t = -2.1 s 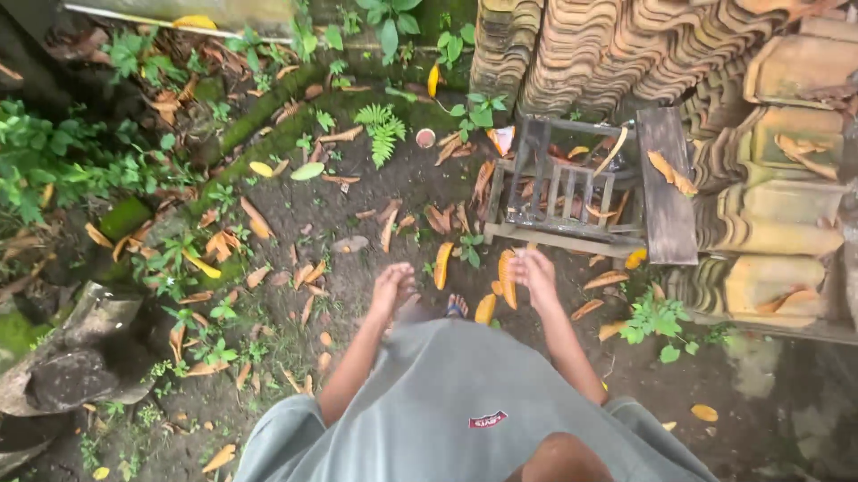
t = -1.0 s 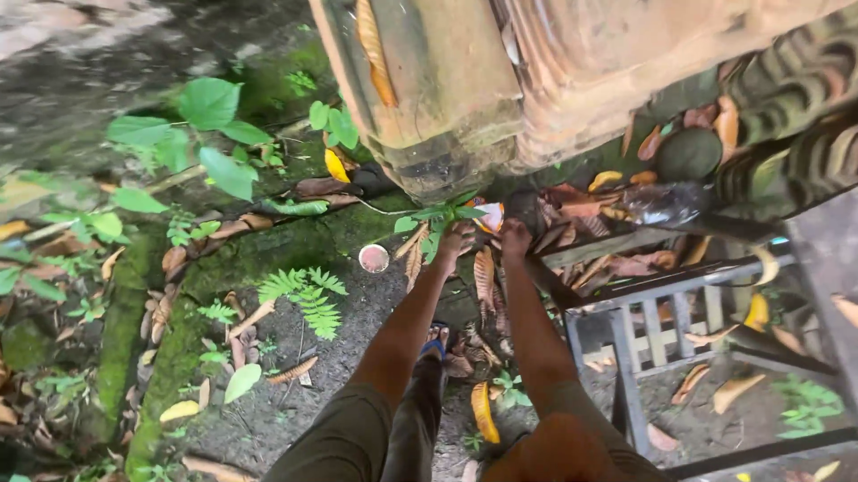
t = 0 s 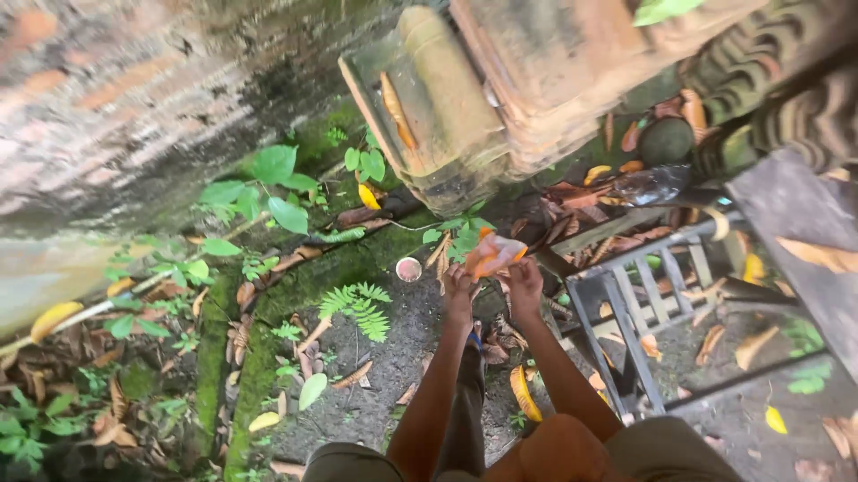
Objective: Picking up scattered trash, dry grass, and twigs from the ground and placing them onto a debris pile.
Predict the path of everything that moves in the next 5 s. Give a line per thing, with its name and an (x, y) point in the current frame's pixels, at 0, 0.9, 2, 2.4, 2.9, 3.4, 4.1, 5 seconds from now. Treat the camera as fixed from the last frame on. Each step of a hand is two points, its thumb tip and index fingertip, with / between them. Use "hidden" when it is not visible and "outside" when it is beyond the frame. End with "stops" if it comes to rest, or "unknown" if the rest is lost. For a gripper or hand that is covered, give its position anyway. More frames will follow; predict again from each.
orange and white snack wrapper: (493, 253) outside outside outside outside outside hidden hidden
left hand: (465, 272)/(462, 263) outside outside outside outside outside outside outside
right hand: (512, 263)/(511, 260) outside outside outside outside outside outside outside

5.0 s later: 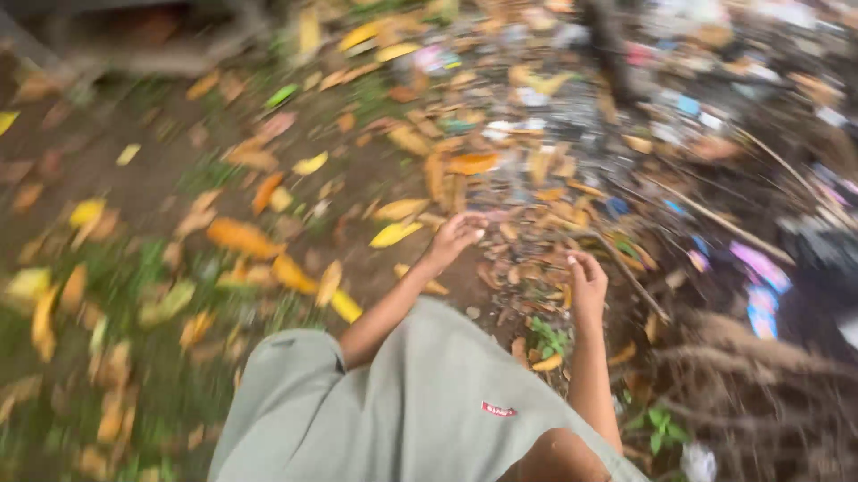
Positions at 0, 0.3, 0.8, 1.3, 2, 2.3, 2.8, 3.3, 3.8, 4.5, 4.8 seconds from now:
clear square plastic wrapper: hidden hidden (251, 309) (251, 309) (251, 309) (253, 305) (220, 302) (117, 343) (239, 428) (623, 474) (751, 474)
left hand: (479, 234)/(482, 220) (323, 252)/(314, 238) (233, 343)/(225, 344) (236, 334)/(234, 331) (260, 319)/(259, 322) (262, 315)/(260, 317) (237, 311)/(235, 312) (161, 349)/(152, 356) (285, 395)/(284, 416) (596, 430)/(612, 438) (715, 437)/(723, 435)
right hand: (571, 258)/(565, 253) (413, 210)/(404, 208) (250, 232)/(243, 234) (235, 290)/(235, 290) (265, 297)/(264, 295) (267, 297)/(267, 296) (234, 287)/(233, 287) (138, 318)/(136, 319) (233, 397)/(234, 404) outside outside

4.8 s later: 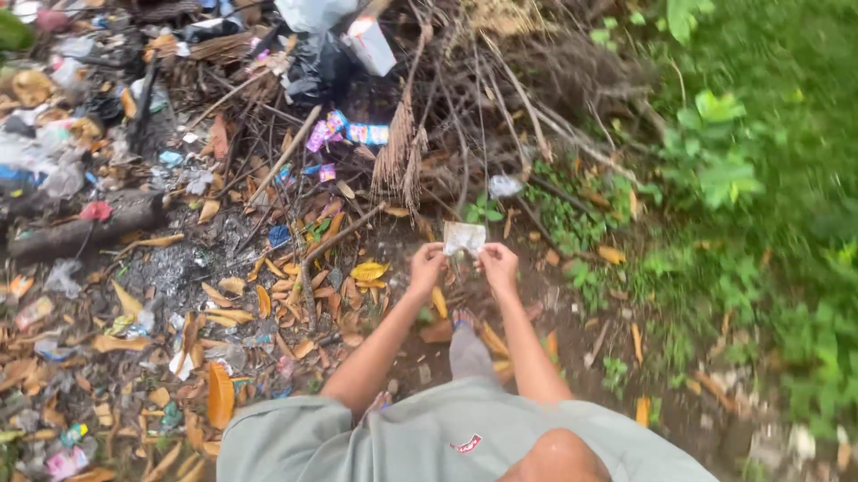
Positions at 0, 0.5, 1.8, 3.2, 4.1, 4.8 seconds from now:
clear square plastic wrapper: (464, 238) (454, 24) hidden hidden hidden hidden
left hand: (443, 253)/(442, 244) (457, 98)/(441, 91) outside outside outside outside
right hand: (479, 251)/(479, 248) (482, 91)/(489, 83) (283, 403)/(276, 401) outside outside outside

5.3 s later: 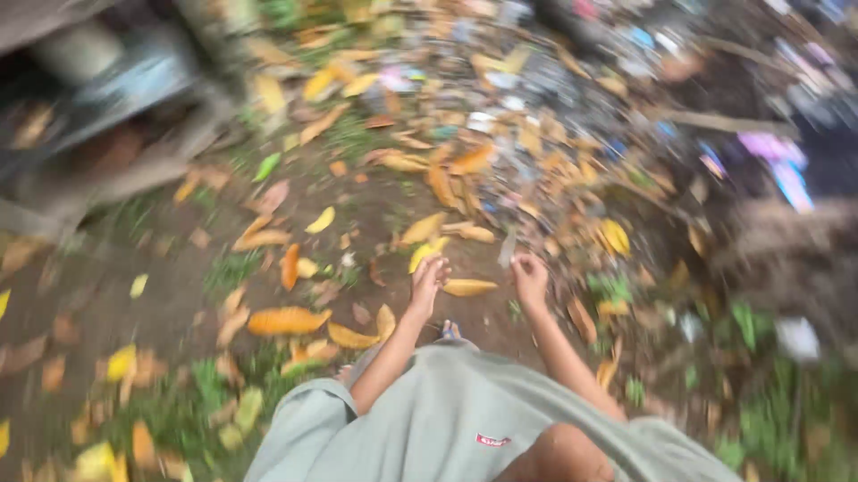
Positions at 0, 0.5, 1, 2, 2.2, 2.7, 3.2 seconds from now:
small translucent plastic scrap: (507, 250) (743, 332) outside hidden hidden hidden hidden
left hand: (438, 261)/(440, 256) (615, 250)/(617, 246) (794, 257)/(794, 257) (664, 204)/(658, 199) (573, 213)/(568, 206) (463, 225)/(461, 217) (319, 206)/(314, 200)
right hand: (513, 259)/(512, 260) (725, 332)/(721, 333) (844, 345)/(840, 345) (806, 183)/(794, 181) (699, 182)/(687, 174) (502, 187)/(497, 178) (348, 114)/(343, 120)

